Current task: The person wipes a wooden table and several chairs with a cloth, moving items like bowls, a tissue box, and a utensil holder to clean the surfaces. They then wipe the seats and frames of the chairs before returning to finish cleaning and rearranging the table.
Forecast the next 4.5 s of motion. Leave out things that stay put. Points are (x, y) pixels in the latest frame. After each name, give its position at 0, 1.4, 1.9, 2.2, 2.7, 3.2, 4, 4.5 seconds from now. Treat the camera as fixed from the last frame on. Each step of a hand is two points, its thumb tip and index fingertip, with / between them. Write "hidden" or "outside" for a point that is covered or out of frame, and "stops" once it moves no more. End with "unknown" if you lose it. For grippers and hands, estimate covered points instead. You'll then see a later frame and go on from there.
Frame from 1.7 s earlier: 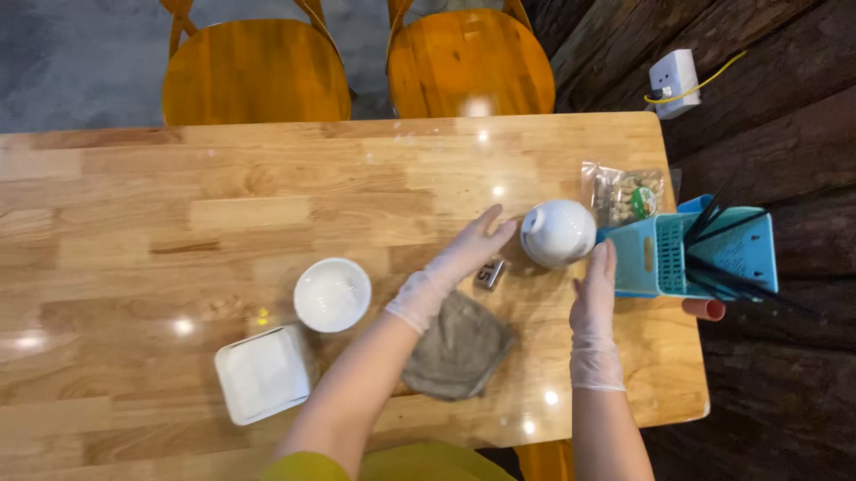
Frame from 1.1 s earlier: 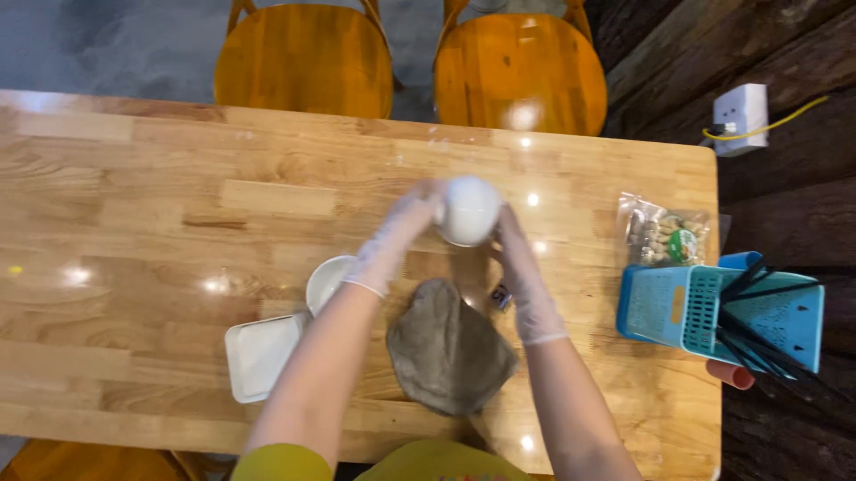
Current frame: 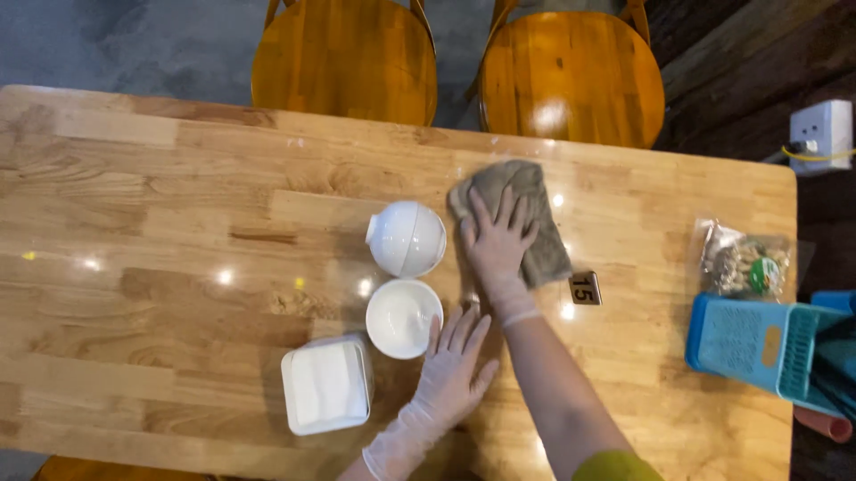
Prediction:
gray cleaning cloth: (511, 220) (608, 255) (666, 246) (562, 428) outside outside outside outside
table number 15 stand: (584, 287) (485, 235) (471, 236) (473, 233) (482, 253) (504, 262) stops
blue utensil holder with chopsticks: (773, 347) (773, 347) (773, 347) (773, 347) (773, 347) (773, 347) (525, 380) (487, 416)
clear bagged peanuts: (744, 263) (744, 263) (744, 263) (744, 263) (744, 263) (744, 263) (744, 263) (751, 295)
left hand: (494, 362)/(483, 317) (494, 245)/(484, 219) (482, 247)/(474, 227) (485, 262)/(483, 228) (483, 281)/(482, 238) (689, 333)/(661, 307) (486, 349)/(481, 333) (469, 347)/(462, 314)
right hand: (465, 224)/(474, 194) (527, 280)/(530, 238) (598, 250)/(617, 216) (494, 412)/(502, 381) (643, 449)/(653, 442) (549, 439)/(554, 415) (772, 332)/(795, 323) (712, 289)/(770, 261)

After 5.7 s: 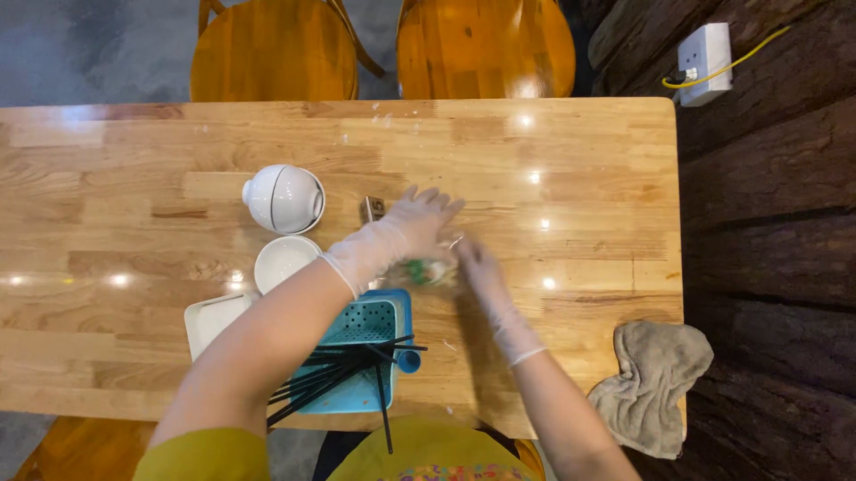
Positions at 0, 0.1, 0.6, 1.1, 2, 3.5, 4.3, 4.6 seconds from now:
gray cleaning cloth: (651, 383) (651, 383) (558, 334) (651, 244) (628, 227) (647, 271) (424, 360) (442, 354)
clear bagged peanuts: (428, 265) (415, 272) (400, 255) (402, 252) (401, 244) (398, 242) (335, 244) (335, 244)
left hand: (451, 264)/(460, 200) (434, 282)/(450, 221) (406, 279)/(443, 224) (407, 279)/(448, 219) (409, 281)/(444, 217) (399, 255)/(435, 209) (375, 229)/(394, 181) (347, 232)/(378, 170)
right hand: (457, 242)/(466, 237) (464, 270)/(471, 253) (515, 344)/(521, 313) (628, 236)/(656, 209) (626, 220)/(659, 194) (645, 243)/(691, 230) (390, 356)/(423, 329) (348, 361)/(378, 331)

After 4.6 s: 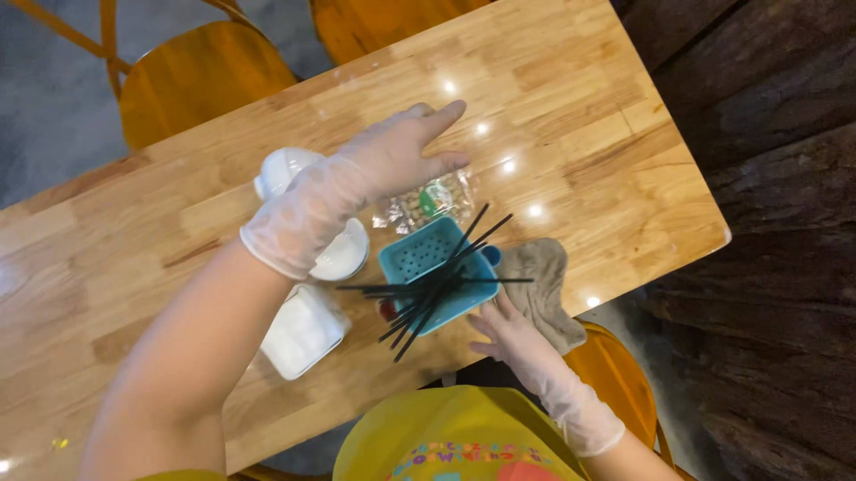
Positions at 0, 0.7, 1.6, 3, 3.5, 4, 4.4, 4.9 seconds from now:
white tissue box: (302, 330) (302, 330) (302, 330) (302, 330) (302, 330) (302, 330) (302, 330) (467, 260)
blue utensil holder with chopsticks: (437, 274) (606, 168) (654, 98) (645, 95) (656, 83) (672, 49) stops
clear bagged peanuts: (428, 202) (444, 176) (454, 176) (567, 49) (596, 25) stops
left hand: (460, 165)/(456, 103) (433, 197)/(421, 150) (443, 203)/(420, 172) (535, 59)/(527, 53) (532, 59)/(524, 39) (375, 144)/(366, 120) (311, 288)/(290, 276) (392, 295)/(396, 283)
right hand: (483, 306)/(484, 278) (678, 125)/(670, 124) (831, 62)/(813, 56) (611, 151)/(626, 136) (618, 151)/(642, 132) (483, 225)/(470, 219) (405, 229)/(406, 232) (512, 261)/(500, 256)

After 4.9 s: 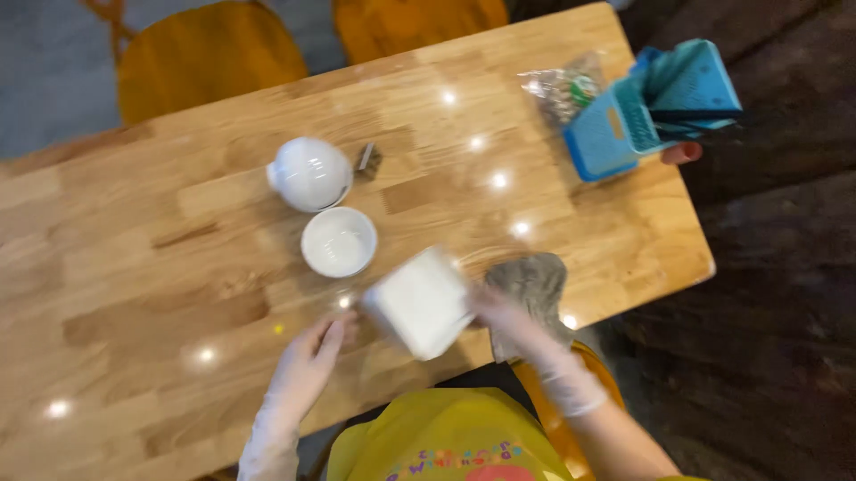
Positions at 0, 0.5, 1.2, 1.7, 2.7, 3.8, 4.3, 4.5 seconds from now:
gray cleaning cloth: (531, 297) (531, 297) (531, 297) (531, 297) (531, 297) (528, 301) (642, 294) (634, 299)
white bowl stack with upturned bowl on top: (312, 174) (312, 174) (312, 174) (312, 174) (357, 240) (550, 143) stops
stack of upright white bowls: (340, 242) (340, 242) (420, 240) (578, 213) (564, 221) stops
white tissue box: (420, 303) (635, 215) (650, 231) stops
left hand: (339, 330)/(348, 316) (288, 250)/(251, 241) (395, 254)/(383, 233) (340, 170)/(309, 144) (318, 253)/(322, 247) (477, 197)/(464, 185) (431, 323)/(420, 261) (427, 323)/(417, 262)
right hand: (471, 304)/(462, 295) (678, 222)/(673, 217) (452, 259)/(459, 235) (603, 222)/(613, 204) (393, 246)/(391, 240) (519, 342)/(511, 309) (611, 283)/(650, 271) (604, 280)/(646, 270)

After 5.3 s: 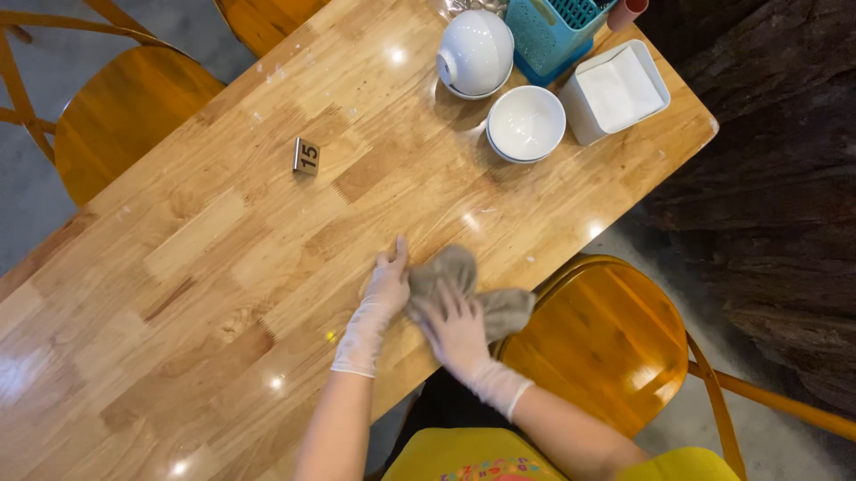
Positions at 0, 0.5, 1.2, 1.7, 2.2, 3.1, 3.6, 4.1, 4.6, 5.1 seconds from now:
gray cleaning cloth: (465, 294) (525, 263) (630, 480) outside outside outside outside outside outside outside
orange wooden chair: (599, 347) (599, 347) (599, 347) (580, 352) (578, 342) (571, 334) (592, 367) (555, 460) stops
left hand: (408, 275)/(401, 235) (414, 369)/(406, 344) (495, 431)/(494, 423) (507, 405)/(502, 402) (512, 386)/(502, 380) outside outside outside outside outside
right hand: (427, 318)/(428, 291) (480, 274)/(489, 241) (644, 462)/(639, 429) outside outside outside outside outside outside outside

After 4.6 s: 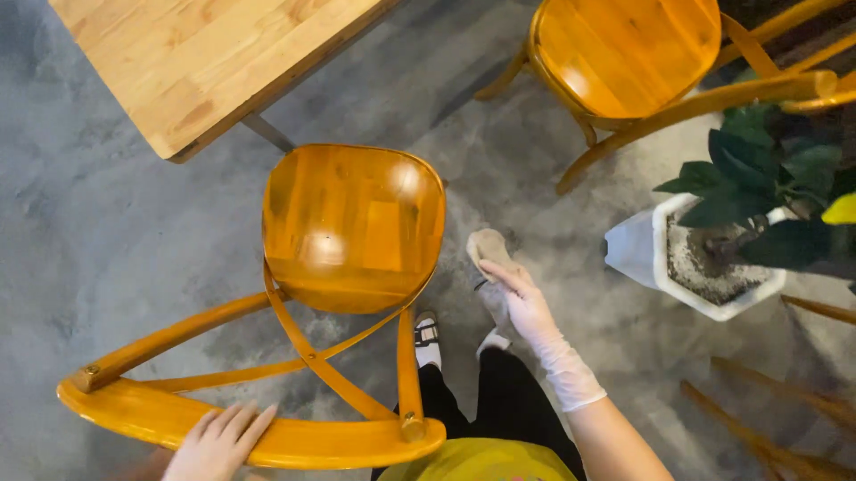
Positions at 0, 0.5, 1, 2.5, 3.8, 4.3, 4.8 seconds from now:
gray cleaning cloth: (492, 271) (531, 306) (577, 275) outside outside outside outside
orange wooden chair: (354, 227) (370, 194) (412, 166) hidden hidden hidden hidden
left hand: (244, 460)/(265, 408) (433, 367)/(415, 319) (548, 269)/(515, 252) outside outside (799, 312)/(767, 277) outside/(847, 373)
right hand: (504, 291)/(486, 268) (550, 309)/(545, 285) (583, 248)/(615, 227) outside outside outside outside

